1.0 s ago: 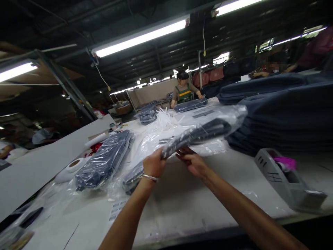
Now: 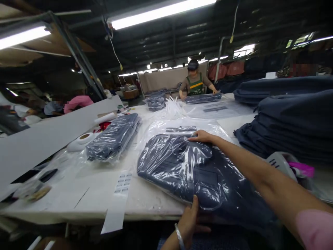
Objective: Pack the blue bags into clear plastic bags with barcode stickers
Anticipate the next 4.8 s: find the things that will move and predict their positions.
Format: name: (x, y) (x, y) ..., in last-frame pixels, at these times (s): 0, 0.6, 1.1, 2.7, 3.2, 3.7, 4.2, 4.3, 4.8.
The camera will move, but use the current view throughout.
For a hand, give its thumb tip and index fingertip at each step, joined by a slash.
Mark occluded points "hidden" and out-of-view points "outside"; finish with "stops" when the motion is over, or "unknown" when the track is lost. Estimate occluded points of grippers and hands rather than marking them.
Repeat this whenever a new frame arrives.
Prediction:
barcode sticker sheet: (119, 199) (120, 200) (128, 213) (133, 205) (115, 195) (111, 189) stops
small barcode sticker: hidden hidden hidden (123, 189) (99, 190) (153, 177) (192, 173) (194, 169) (187, 155)
left hand: (194, 196)/(203, 201) (110, 218)/(104, 218) (115, 227)/(107, 221) (123, 193)/(120, 189) (92, 193)/(88, 193) (153, 187)/(153, 181) (185, 173)/(180, 160) (189, 167)/(184, 157) (183, 151)/(181, 146)
right hand: (189, 140)/(193, 139) (135, 211)/(135, 208) (125, 207)/(128, 203) (129, 188)/(131, 193) (120, 181)/(122, 180) (157, 179)/(156, 179) (197, 173)/(197, 176) (198, 168)/(199, 170) (189, 154)/(192, 153)

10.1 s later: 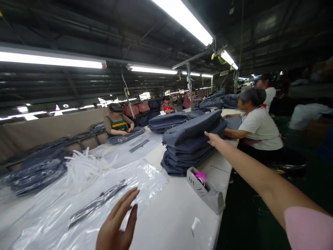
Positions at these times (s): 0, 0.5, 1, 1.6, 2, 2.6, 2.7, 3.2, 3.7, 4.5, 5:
blue bag with handles: (194, 127) (200, 134) (200, 155) outside outside outside outside outside outside outside outside
left hand: (142, 199)/(145, 183) (193, 142)/(191, 126) (186, 188)/(188, 163) outside outside unknown
right hand: (206, 130)/(208, 131) (197, 148)/(198, 147) (206, 169)/(198, 162) outside unknown

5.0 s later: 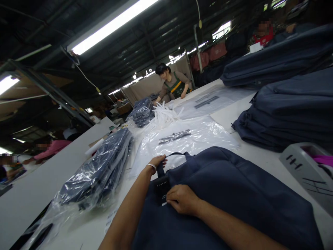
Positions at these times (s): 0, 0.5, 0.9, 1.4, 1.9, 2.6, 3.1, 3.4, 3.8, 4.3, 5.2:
blue bag with handles: (219, 200) (210, 211) (200, 224) (189, 227) (182, 234) (240, 214) (159, 215) (185, 219) (189, 222) (191, 211) (197, 209)
left hand: (167, 153)/(167, 156) (184, 217)/(187, 201) (189, 226)/(194, 211) (197, 228)/(195, 207) (196, 227)/(194, 206) (171, 242)/(174, 197) unknown

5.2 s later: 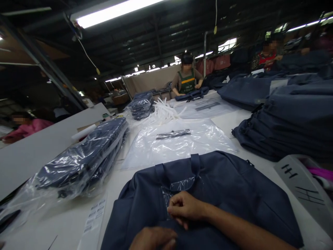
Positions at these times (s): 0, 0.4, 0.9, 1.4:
blue bag with handles: (198, 205) (206, 193) (211, 188) (203, 182)
left hand: (175, 238)/(183, 234) (179, 198)/(179, 207) (173, 158)/(172, 154) (172, 149)/(172, 152)
right hand: (167, 210)/(173, 218) (181, 181)/(178, 185) (179, 200)/(181, 200) (176, 194)/(178, 196)

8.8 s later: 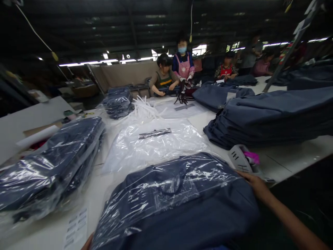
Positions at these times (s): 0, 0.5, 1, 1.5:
blue bag with handles: (177, 205) (176, 212) (177, 221) (172, 217)
clear plastic bag: (166, 189) (165, 193) (168, 201) (166, 203)
right hand: (238, 179)/(232, 172) (246, 185)/(242, 180) (233, 200)/(225, 185) outside/(204, 225)

